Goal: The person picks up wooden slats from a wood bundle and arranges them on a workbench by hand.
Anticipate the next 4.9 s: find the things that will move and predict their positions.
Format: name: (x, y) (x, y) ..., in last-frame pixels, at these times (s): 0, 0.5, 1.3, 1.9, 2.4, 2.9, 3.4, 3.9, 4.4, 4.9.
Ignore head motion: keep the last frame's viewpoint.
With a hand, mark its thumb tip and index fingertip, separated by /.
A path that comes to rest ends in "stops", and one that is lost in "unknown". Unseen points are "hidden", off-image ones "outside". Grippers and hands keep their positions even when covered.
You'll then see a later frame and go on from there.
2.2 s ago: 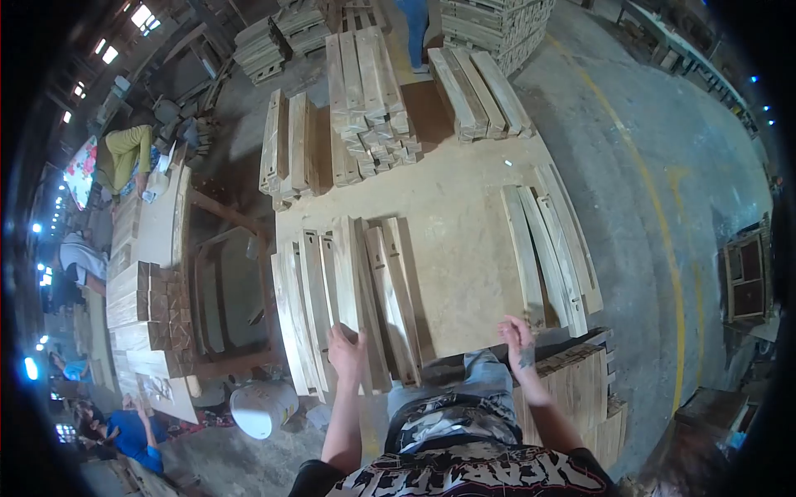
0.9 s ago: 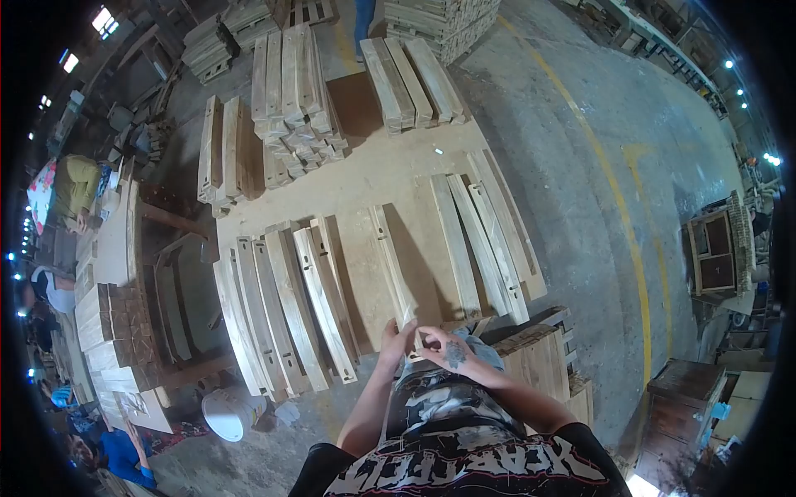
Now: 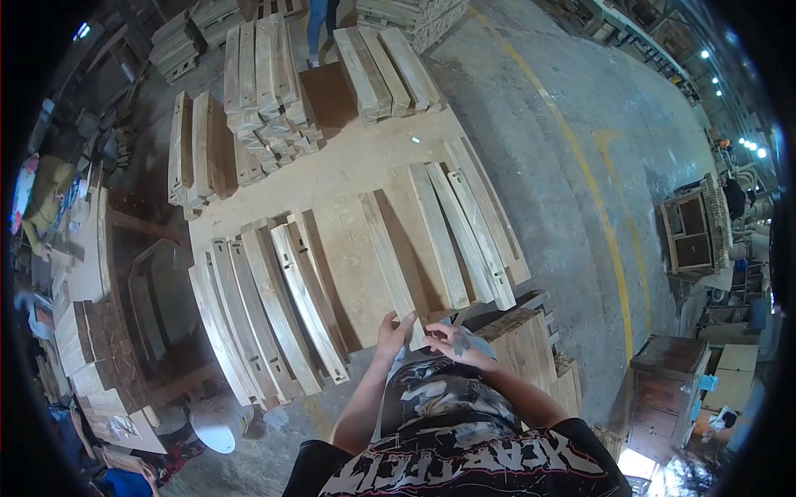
pale slotted wooden slat: (438, 234) (437, 231) (419, 266) (431, 256) (438, 258) (431, 258) (424, 245) (275, 290) (281, 286) (289, 296)
pale wooden slat: (461, 230) (461, 230) (461, 230) (461, 230) (461, 230) (461, 230) (461, 230) (458, 224) (452, 227) (428, 276)
left hand: (403, 311)/(402, 314) (390, 313)/(380, 310) (420, 286)/(430, 292) (451, 300)/(443, 301) (444, 284)/(447, 289) (446, 286)/(427, 284) (432, 284)/(434, 286) (307, 352)/(288, 352) (312, 342)/(290, 339) (413, 285)/(420, 290)
right hand: (427, 337)/(429, 324) (448, 300)/(465, 281) (430, 333)/(426, 333) (455, 328)/(474, 308) (466, 317)/(456, 321) (463, 323)/(458, 322) (445, 310)/(443, 313) (478, 282)/(493, 266) (458, 292)/(472, 279) (431, 341)/(432, 335)

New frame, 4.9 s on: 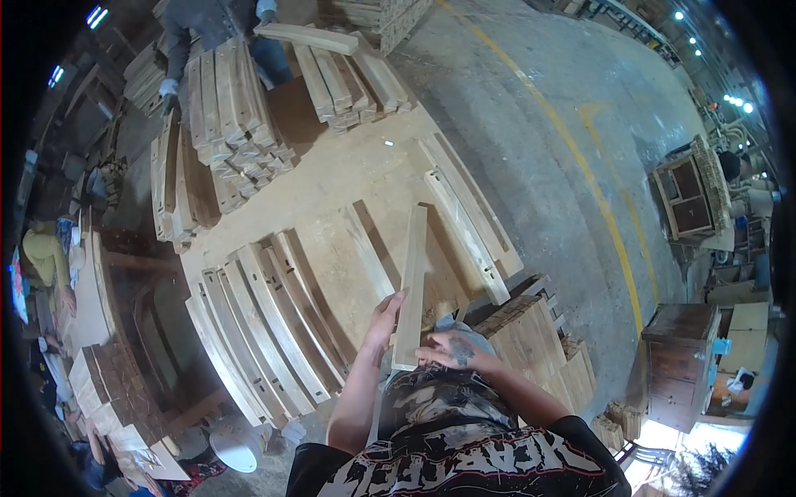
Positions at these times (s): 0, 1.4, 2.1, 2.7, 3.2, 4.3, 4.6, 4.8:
pale wooden slat: (372, 262) (372, 262) (372, 262) (372, 262) (372, 262) (386, 291) stops
pale wooden slat: (412, 283) (438, 249) (445, 297) (356, 269) (356, 273) (367, 300) stops
left hand: (398, 293)/(407, 297) (435, 361)/(460, 343) (386, 359)/(372, 327) (383, 320)/(367, 323) (387, 318)/(369, 321) (382, 349)/(400, 346) (381, 355)/(400, 349) (388, 356)/(397, 353)
right hand: (419, 350)/(421, 342) (453, 269)/(430, 252) (429, 323)/(408, 308) (421, 322)/(422, 306) (412, 330)/(412, 310) (426, 340)/(420, 346) (426, 341)/(423, 350) (420, 349)/(426, 345)

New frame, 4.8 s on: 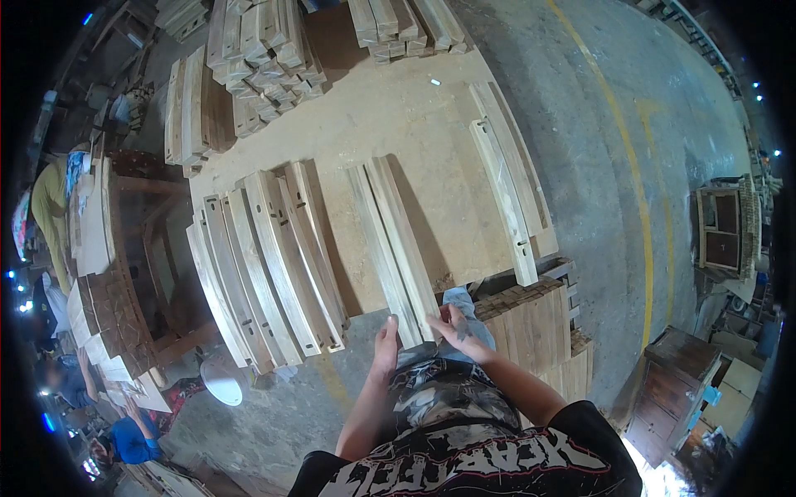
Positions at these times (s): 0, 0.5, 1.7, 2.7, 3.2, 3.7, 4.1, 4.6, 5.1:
pale wooden slat: (405, 246) (405, 249) (389, 280) (129, 429) (98, 375) (99, 373) (99, 373) hidden hidden
pale wooden slat: (384, 253) (387, 251) (382, 280) (132, 430) (104, 383) (103, 381) (103, 381) hidden hidden
left hand: (392, 318)/(403, 316) (387, 314)/(406, 310) (417, 324)/(399, 295) (144, 429)/(138, 424) (105, 362)/(109, 377) (115, 362)/(108, 374) (204, 338)/(188, 329) (295, 301)/(270, 293) (301, 288)/(271, 271)
right hand: (429, 317)/(436, 313) (440, 313)/(430, 320) (409, 289)/(410, 261) (463, 276)/(469, 258) (392, 332)/(410, 322) (385, 382)/(377, 383) (359, 343)/(364, 334) (510, 297)/(505, 288) unknown

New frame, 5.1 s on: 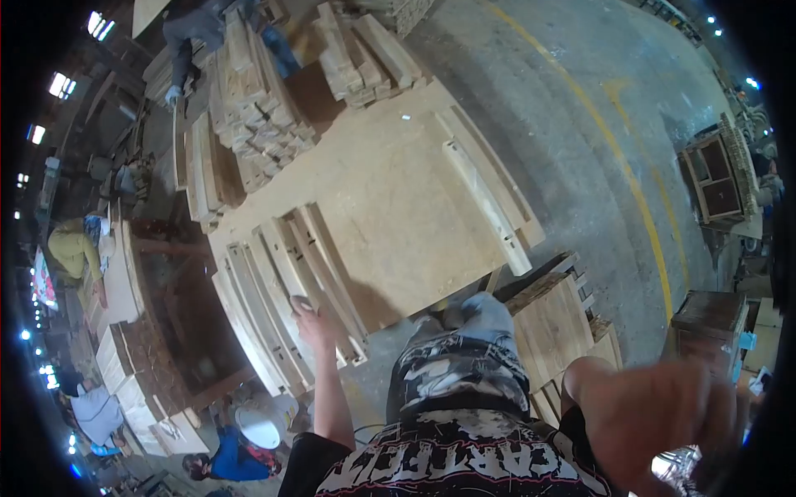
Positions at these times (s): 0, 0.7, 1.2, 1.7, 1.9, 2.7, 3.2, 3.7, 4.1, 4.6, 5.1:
pale slotted wooden slat: (300, 283) (370, 264) (378, 256) (370, 256) (371, 257) (377, 254) (377, 254) (377, 254) (377, 254) (386, 253) (397, 257)
pale slotted wooden slat: (488, 205) (488, 205) (488, 205) (482, 208) (477, 205) (496, 233) (363, 240) (360, 264) (372, 261) (379, 263) (377, 272)
left hand: (321, 308)/(293, 296) (388, 279)/(361, 269) (398, 273)/(374, 263) (392, 280)/(370, 272) (395, 278)/(372, 269) (490, 228)/(494, 213) (382, 240)/(370, 256) (360, 266)/(352, 275) (383, 303)/(387, 312) (399, 323)/(417, 322) (410, 324)/(419, 323)

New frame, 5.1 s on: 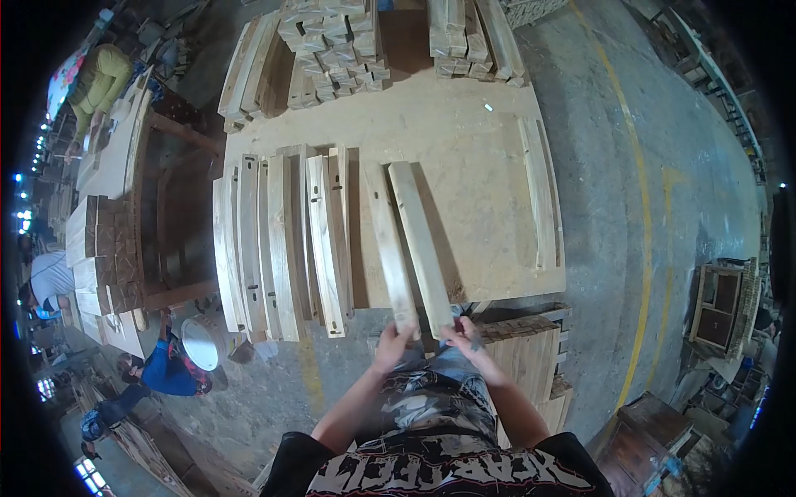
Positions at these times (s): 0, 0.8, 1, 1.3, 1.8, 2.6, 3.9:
pale slotted wooden slat: (422, 245) (404, 246) (404, 246) (399, 238) (393, 261) (127, 292) (72, 282)
pale slotted wooden slat: (391, 248) (383, 248) (386, 249) (387, 243) (384, 260) (132, 305) (77, 306)
left hand: (405, 319)/(411, 320) (420, 314)/(418, 319) (421, 316)/(420, 320) (422, 322)/(417, 320) (412, 326)/(408, 303) (204, 354)/(217, 328) (87, 293)/(94, 261)
right hand: (447, 323)/(448, 318) (433, 321)/(447, 308) (422, 310)/(443, 286) (391, 292)/(420, 250) (405, 307)/(418, 264) (124, 365)/(101, 315) (371, 372)/(388, 364)

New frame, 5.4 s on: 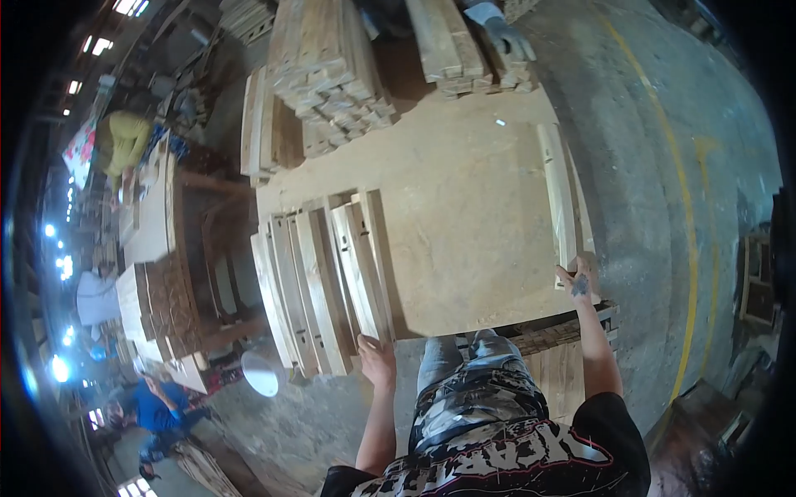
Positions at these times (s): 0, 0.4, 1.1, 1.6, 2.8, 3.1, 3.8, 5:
pale wooden slat: (560, 201) (515, 233) (508, 244) stops
pale slotted wooden slat: (358, 271) (360, 273) (453, 268) (400, 269) stops
pale wooden slat: (321, 290) (321, 290) (321, 290) (321, 290) (319, 286) (327, 288) (436, 293) (456, 265)
left hand: (387, 344)/(363, 337) (390, 342)/(374, 344) (459, 349)/(446, 346) (388, 324)/(374, 321) (342, 332)/(317, 331) (350, 334)/(332, 333) (433, 363)/(412, 352) (435, 342)/(439, 341)
right hand: (561, 265)/(575, 264) (513, 311)/(534, 296) (469, 293)/(475, 277) (512, 307)/(526, 289) (503, 309)/(526, 291) (502, 310)/(525, 291) (496, 296)/(516, 271) (442, 292)/(463, 273)

